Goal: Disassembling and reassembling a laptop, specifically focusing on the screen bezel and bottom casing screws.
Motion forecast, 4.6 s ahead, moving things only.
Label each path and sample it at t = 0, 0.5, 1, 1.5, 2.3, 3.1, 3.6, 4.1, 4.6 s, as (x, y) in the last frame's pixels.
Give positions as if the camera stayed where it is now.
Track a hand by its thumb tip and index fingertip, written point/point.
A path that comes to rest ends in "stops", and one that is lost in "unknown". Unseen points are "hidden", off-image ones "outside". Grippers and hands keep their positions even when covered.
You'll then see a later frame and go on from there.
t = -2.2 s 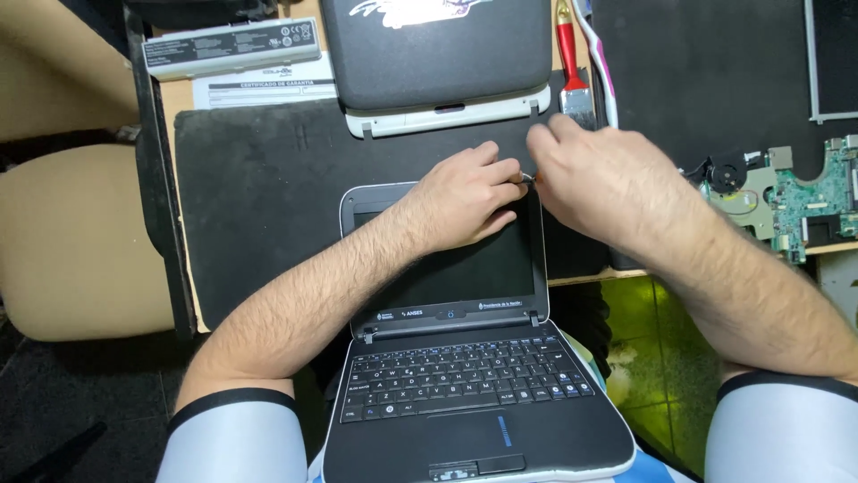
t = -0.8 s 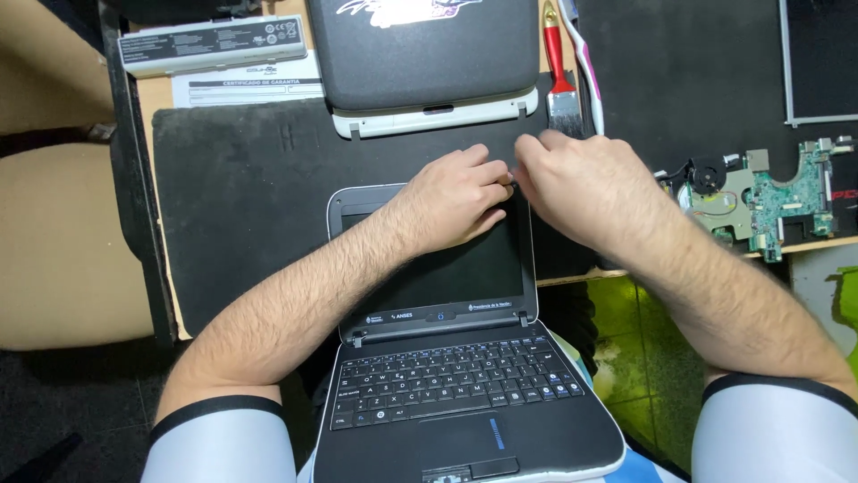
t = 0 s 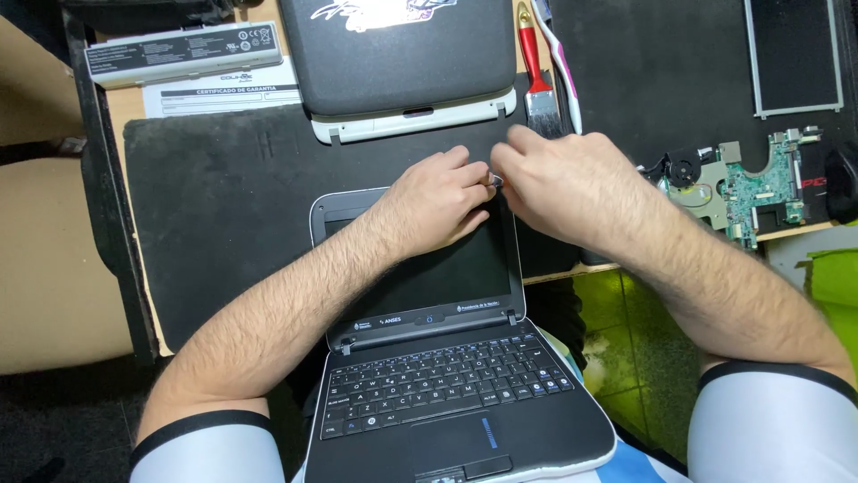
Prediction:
orange-handled screwdriver: (497, 181) (496, 179) (496, 176) (495, 177) (497, 179) (632, 176) (647, 208) (641, 211) (639, 211)
left hand: (485, 210)/(479, 199) (485, 213)/(481, 199) (485, 210)/(480, 198) (486, 211)/(480, 197) (485, 212)/(480, 197) (483, 223)/(497, 185) (428, 194)/(442, 177) (328, 202)/(341, 191) (320, 201)/(332, 196)
right hand: (508, 186)/(512, 169) (521, 170)/(520, 163) (516, 168)/(518, 162) (511, 181)/(511, 163) (518, 182)/(515, 168) (597, 175)/(609, 168) (632, 203)/(642, 192) stops

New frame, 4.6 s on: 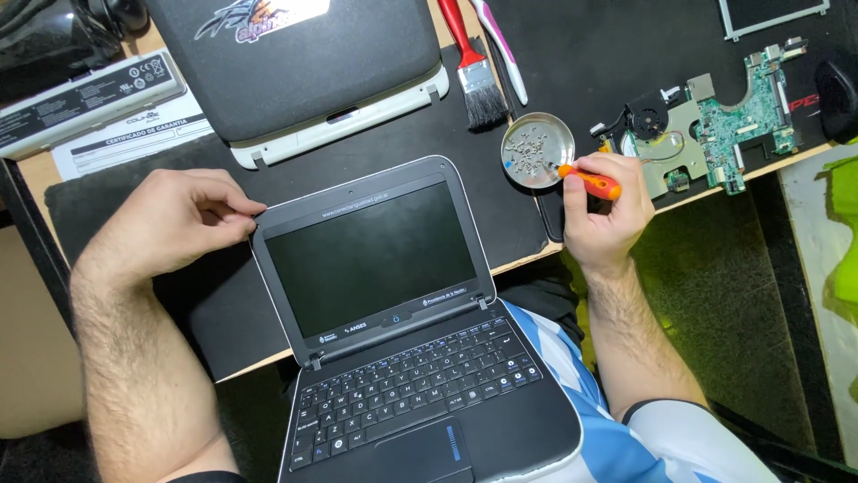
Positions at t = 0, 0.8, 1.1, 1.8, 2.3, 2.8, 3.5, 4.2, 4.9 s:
orange-handled screwdriver: (586, 180) (612, 159) (586, 146) (282, 159) (280, 174) (277, 174) (288, 168) (277, 176) (273, 181)
left hand: (253, 228)/(266, 220) (263, 220)/(273, 222) (261, 227)/(276, 214) (266, 231)/(272, 229) (255, 233)/(273, 228) (255, 233)/(275, 226) (270, 231)/(281, 221) (266, 227)/(267, 231) (260, 227)/(267, 230)
right hand: (572, 173)/(582, 163) (613, 149)/(619, 136) (597, 135)/(594, 127) (267, 165)/(266, 123) (271, 185)/(261, 148) (270, 187)/(259, 152) (281, 181)/(265, 140) (267, 186)/(260, 153) (265, 191)/(256, 159)

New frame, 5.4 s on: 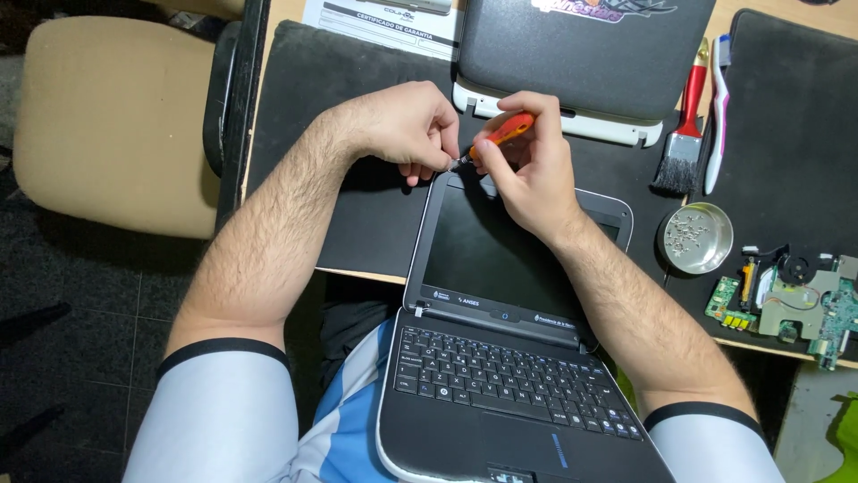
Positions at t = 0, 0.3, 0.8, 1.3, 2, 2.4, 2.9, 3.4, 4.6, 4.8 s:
orange-handled screwdriver: (497, 136) (469, 160) (461, 151) (473, 141) (445, 156) (445, 160) (455, 157) (455, 153) (459, 154) (450, 152)
right hand: (481, 142)/(503, 109) (448, 162)/(471, 149) (449, 154)/(441, 136) (450, 148)/(458, 126) (450, 161)/(433, 133) (443, 162)/(431, 139) (456, 153)/(450, 129) (457, 156)/(451, 125) (452, 162)/(457, 137) (453, 163)/(445, 134)

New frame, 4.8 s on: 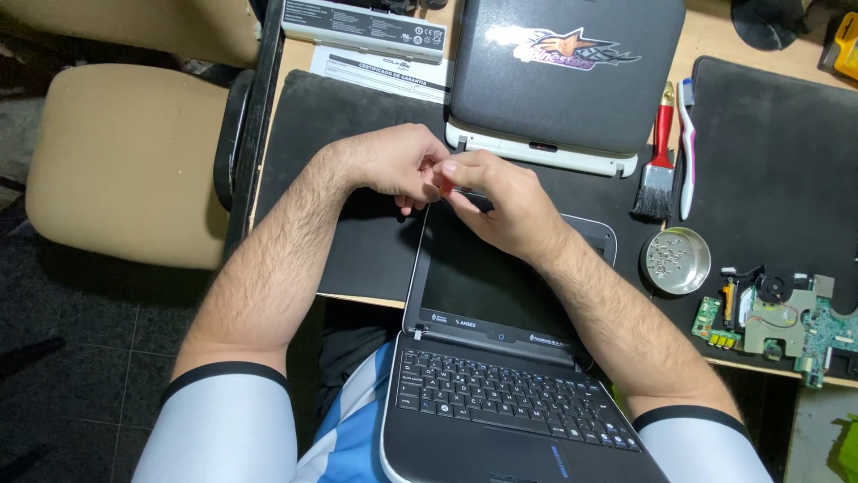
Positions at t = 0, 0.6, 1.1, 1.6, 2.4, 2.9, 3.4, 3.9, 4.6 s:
right hand: (446, 191)/(439, 165) (448, 197)/(451, 165) (450, 186)/(452, 160) (444, 189)/(443, 161) (448, 193)/(452, 162) (451, 184)/(444, 153) (450, 190)/(446, 164) (449, 195)/(450, 177) (452, 198)/(459, 174)

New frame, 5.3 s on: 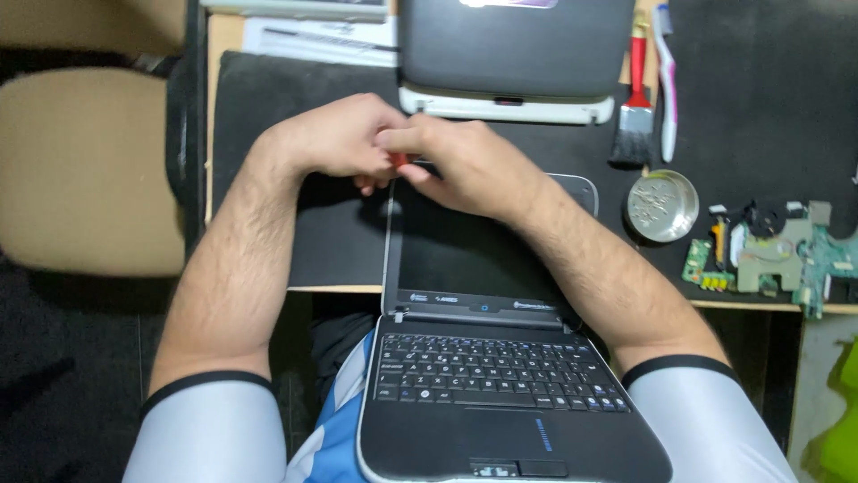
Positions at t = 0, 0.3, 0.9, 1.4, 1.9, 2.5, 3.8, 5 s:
orange-handled screwdriver: (398, 158) (449, 169) (728, 170) (712, 172) (741, 177) (700, 259) (617, 292) (619, 301)
left hand: (382, 167)/(396, 176) (393, 173)/(399, 173) (410, 165)/(396, 176) (419, 152)/(400, 162) (478, 154)/(450, 163) (585, 306)/(573, 298) (557, 322)/(557, 320) (554, 323)/(552, 318)
right hand: (405, 168)/(386, 141) (452, 176)/(436, 157) (699, 176)/(775, 161) (687, 180)/(753, 165) (715, 178)/(800, 172) (677, 263)/(755, 240) (596, 303)/(655, 270) (597, 309)/(665, 284)

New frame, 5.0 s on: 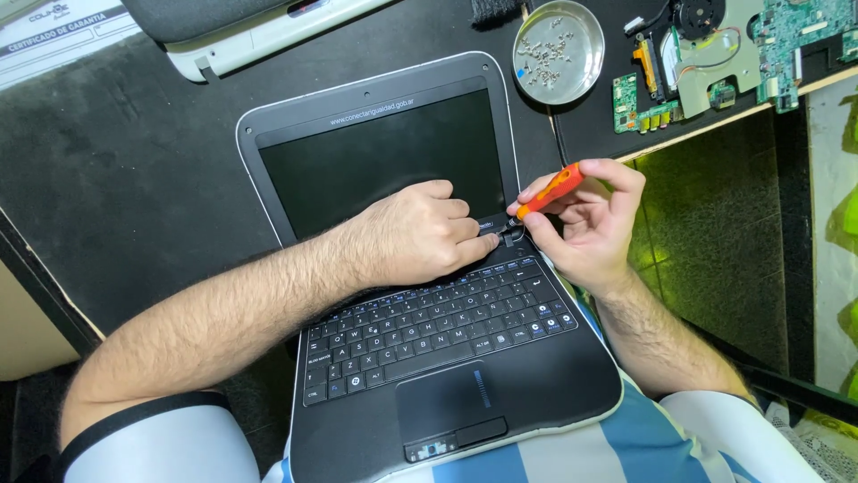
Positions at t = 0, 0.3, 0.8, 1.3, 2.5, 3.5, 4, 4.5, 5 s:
orange-handled screwdriver: (544, 196) (538, 216) (505, 242) (497, 243) (491, 245) (494, 244) (508, 228) (524, 211) (540, 192)
left hand: (484, 249)/(483, 243) (483, 247)/(480, 242) (482, 245)/(467, 244) (481, 245)/(474, 221) (475, 250)/(466, 103) (476, 251)/(471, 107) (477, 252)/(471, 108) (478, 250)/(471, 109) (448, 221)/(447, 77)
right hand: (527, 213)/(586, 157) (517, 231)/(567, 192) (512, 244)/(525, 244) (549, 249)/(527, 250) (536, 245)/(532, 270) (505, 248)/(538, 256) (514, 251)/(530, 256) (549, 241)/(540, 266) (520, 200)/(528, 187)

